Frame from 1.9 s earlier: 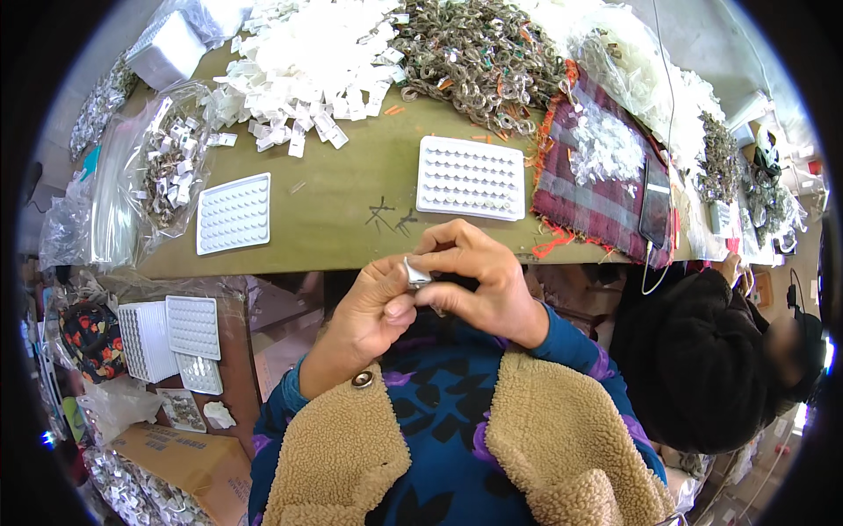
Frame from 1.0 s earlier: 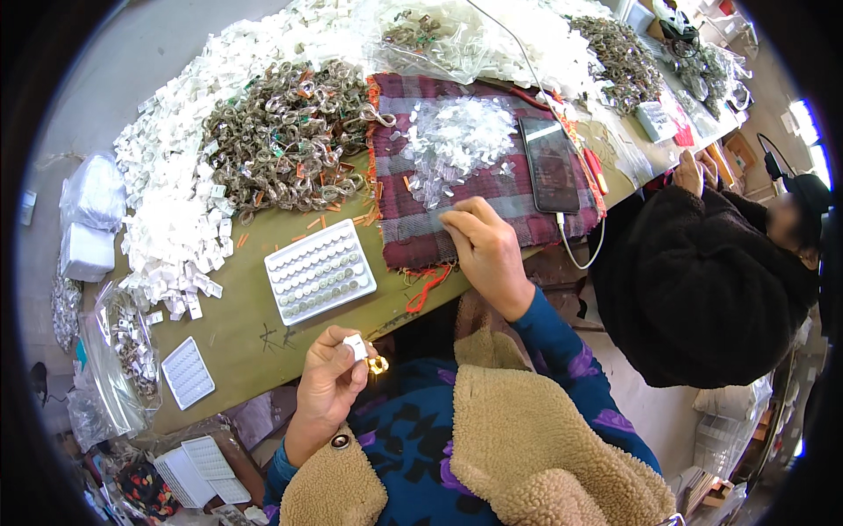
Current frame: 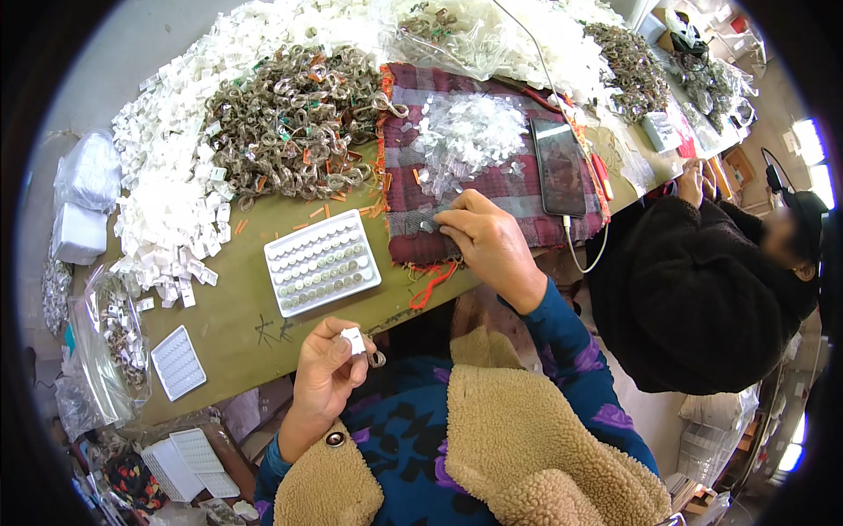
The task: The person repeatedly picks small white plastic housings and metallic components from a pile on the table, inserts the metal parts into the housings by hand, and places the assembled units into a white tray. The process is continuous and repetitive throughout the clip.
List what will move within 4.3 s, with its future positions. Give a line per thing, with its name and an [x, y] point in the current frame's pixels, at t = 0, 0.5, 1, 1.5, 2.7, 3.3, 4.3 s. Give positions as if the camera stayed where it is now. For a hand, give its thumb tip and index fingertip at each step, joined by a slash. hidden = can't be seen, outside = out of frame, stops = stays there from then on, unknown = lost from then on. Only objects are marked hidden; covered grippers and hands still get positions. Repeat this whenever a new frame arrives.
white plastic housing with coiled light wire: [357, 343] [354, 346] [357, 340] [318, 364] [294, 364] [247, 366] [282, 356]
white hinged plastic housing: hidden hidden hidden hidden [197, 288] [200, 273] [271, 347]
small clear plastic tab: [436, 220] [428, 225] [391, 278] hidden hidden hidden hidden
left hand: [339, 340]/[352, 328] [338, 342]/[351, 332] [339, 339]/[352, 321] [298, 362]/[315, 343] [284, 359]/[294, 344] [226, 342]/[240, 335] [288, 352]/[304, 338]
right hand: [446, 228]/[444, 221] [441, 227]/[440, 216] [402, 285]/[398, 277] [327, 357]/[320, 351] [300, 360]/[291, 354] [229, 266]/[240, 255] [388, 186]/[392, 177]

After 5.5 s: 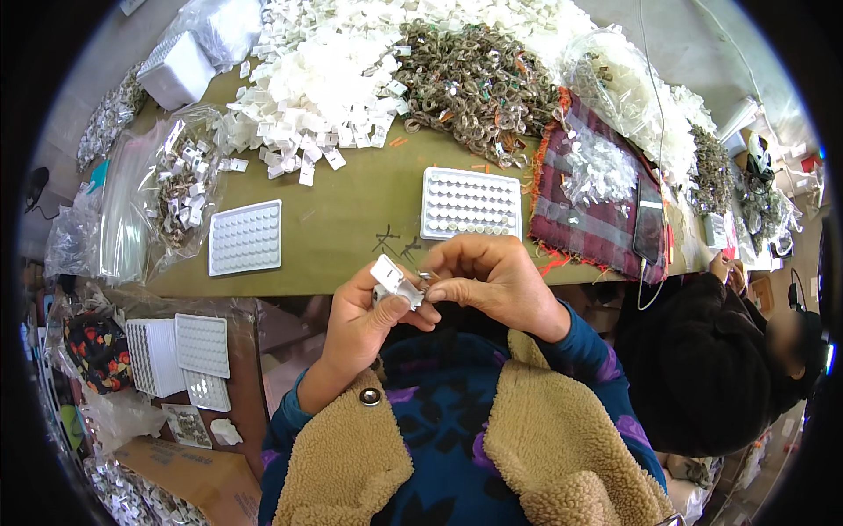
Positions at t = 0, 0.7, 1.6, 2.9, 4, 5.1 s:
white plastic housing with coiled light wire: [379, 293] [397, 284] [390, 296] [392, 295] hidden [403, 295]
white hinged plastic housing: [396, 281] [419, 265] [417, 278] [410, 270] [400, 284] [441, 268]
coiled light wire: [427, 277] [430, 275] [441, 280] [425, 279] [422, 297] hidden
left hand: [400, 294]/[414, 277] [419, 277]/[430, 267] [426, 292]/[422, 272] [414, 289]/[416, 269] [416, 297]/[397, 291] [420, 287]/[426, 282]
right hand: [432, 289]/[428, 264] [437, 284]/[427, 262] [445, 282]/[449, 275] [422, 299]/[425, 278] [437, 310]/[441, 305] [443, 299]/[443, 288]

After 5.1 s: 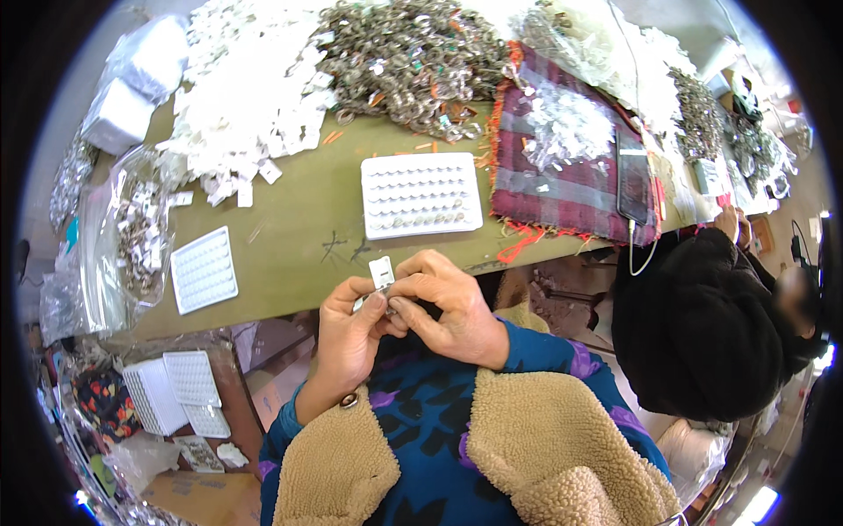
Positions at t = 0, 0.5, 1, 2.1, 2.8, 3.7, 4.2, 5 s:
white plastic housing with coiled light wire: [360, 304] [393, 277] [387, 263] [381, 285] [391, 269] [343, 301] [360, 312] hidden
white hinged plastic housing: [383, 276] [417, 259] [409, 245] [407, 256] [414, 258] [362, 265] [383, 287] [423, 297]
coiled light wire: hidden [444, 275] [440, 261] hidden [435, 262] [412, 298] [398, 318] [449, 293]
left hand: [375, 293]/[383, 285] [410, 272]/[416, 265] [399, 257]/[410, 247] [406, 278]/[410, 271] [419, 264]/[425, 255] [362, 292]/[370, 280] [385, 310]/[391, 300] [405, 284]/[411, 287]
right hand: [399, 304]/[396, 293] [467, 229]/[464, 212] [475, 222]/[458, 199] [426, 283]/[417, 264] [473, 200]/[465, 180] [380, 302]/[374, 285] [373, 298]/[378, 285] [473, 289]/[481, 266]

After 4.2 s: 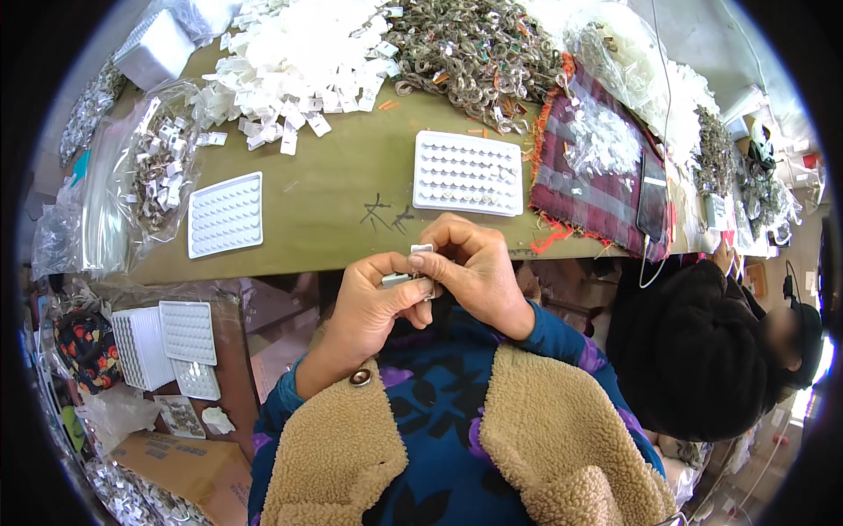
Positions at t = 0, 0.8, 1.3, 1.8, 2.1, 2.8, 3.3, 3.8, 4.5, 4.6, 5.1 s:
white plastic housing with coiled light wire: [394, 279] hidden hidden [423, 253] [390, 261] [416, 255] hidden hidden hidden hidden hidden
white hinged plastic housing: [421, 256] [460, 272] [469, 259] [452, 254] [423, 257] [447, 252] [339, 243] [286, 238] hidden hidden hidden
coiled light wire: [432, 289] [483, 273] [490, 262] [473, 247] [453, 242] [402, 230] [364, 221] [406, 245] [464, 279] [467, 276] hidden
white hinged plastic housing: hidden hidden hidden hidden hidden hidden [316, 124] [331, 154] [442, 261] [448, 260] [413, 235]
left hand: [420, 279]/[427, 270] [446, 255]/[449, 260] [460, 249]/[464, 249] [434, 247]/[452, 235] [402, 251]/[424, 239] [438, 247]/[447, 237] [334, 221]/[341, 221] [309, 219]/[313, 209] [433, 276]/[443, 269] [436, 271]/[447, 264] [415, 248]/[422, 237]
right hand: [412, 264]/[416, 253] [509, 271]/[521, 249] [567, 185]/[569, 174] [497, 240]/[499, 233] [440, 254]/[440, 245] [461, 251]/[463, 243] [339, 162]/[337, 161] [335, 156]/[334, 153] [533, 131]/[533, 128] [525, 116]/[525, 113] [526, 117]/[531, 107]

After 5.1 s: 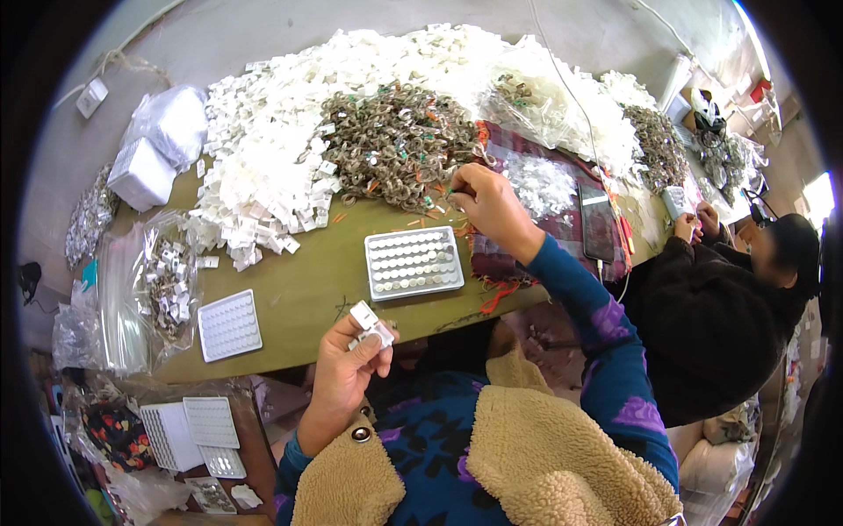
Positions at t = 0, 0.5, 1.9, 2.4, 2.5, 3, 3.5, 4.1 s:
white hinged plastic housing: [371, 323] [307, 285] [346, 304] [298, 291] [297, 291] [290, 289] [281, 307] [279, 308]
tangled coils of light wire: [448, 197] [337, 221] [309, 290] [318, 300] [316, 296] [303, 289] [343, 305] [338, 309]
left hand: [375, 334]/[381, 323] [317, 292]/[317, 285] [346, 306]/[335, 293] [306, 301]/[308, 288] [304, 302]/[308, 290] [295, 306]/[300, 296] [291, 308]/[285, 309] [292, 306]/[285, 309]
right hand: [454, 196]/[455, 185] [342, 206]/[340, 199] [335, 279]/[335, 274] [319, 292]/[317, 289] [318, 298]/[317, 294] [321, 313]/[299, 297] [321, 310]/[314, 300] [325, 313]/[327, 306]

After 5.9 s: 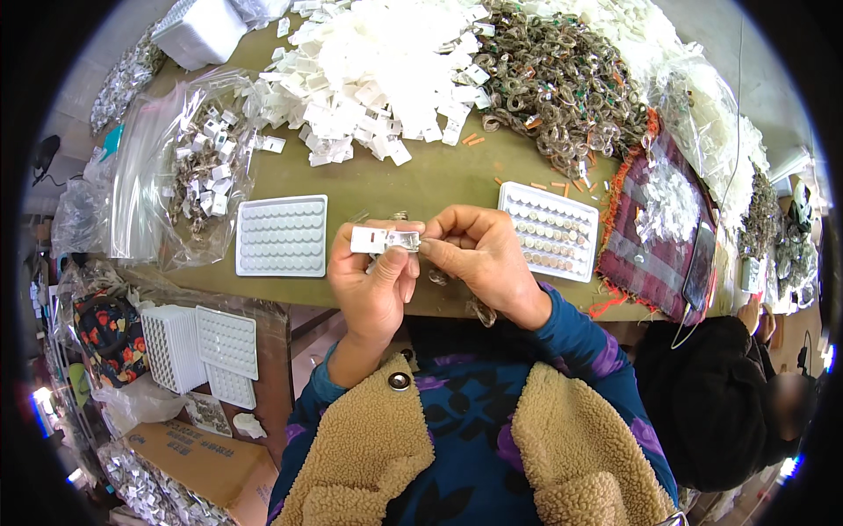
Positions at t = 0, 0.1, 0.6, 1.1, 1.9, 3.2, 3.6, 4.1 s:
white hinged plastic housing: hidden [393, 271] [387, 262] [381, 253] [421, 262] [409, 280] [404, 261] [418, 271]
white hinged plastic housing: [385, 241] [389, 223] [416, 215] [378, 194] [428, 209] [419, 218] [410, 214] [435, 211]
tangled coils of light wire: [445, 276] [443, 265] [446, 250] [429, 214] [468, 237] [453, 259] [455, 248] [471, 250]
left hand: [395, 243]/[389, 232] [378, 227]/[396, 216] [412, 236]/[418, 223] [366, 213]/[382, 183] [417, 222]/[433, 201] [420, 237]/[429, 226] [409, 223]/[420, 209] [424, 227]/[438, 207]
right hand: [420, 243]/[425, 241] [425, 233]/[433, 225] [426, 239]/[436, 231] [600, 236]/[603, 226] [586, 226]/[584, 213] [479, 276]/[478, 220] [577, 244]/[577, 231] [494, 263]/[497, 253]

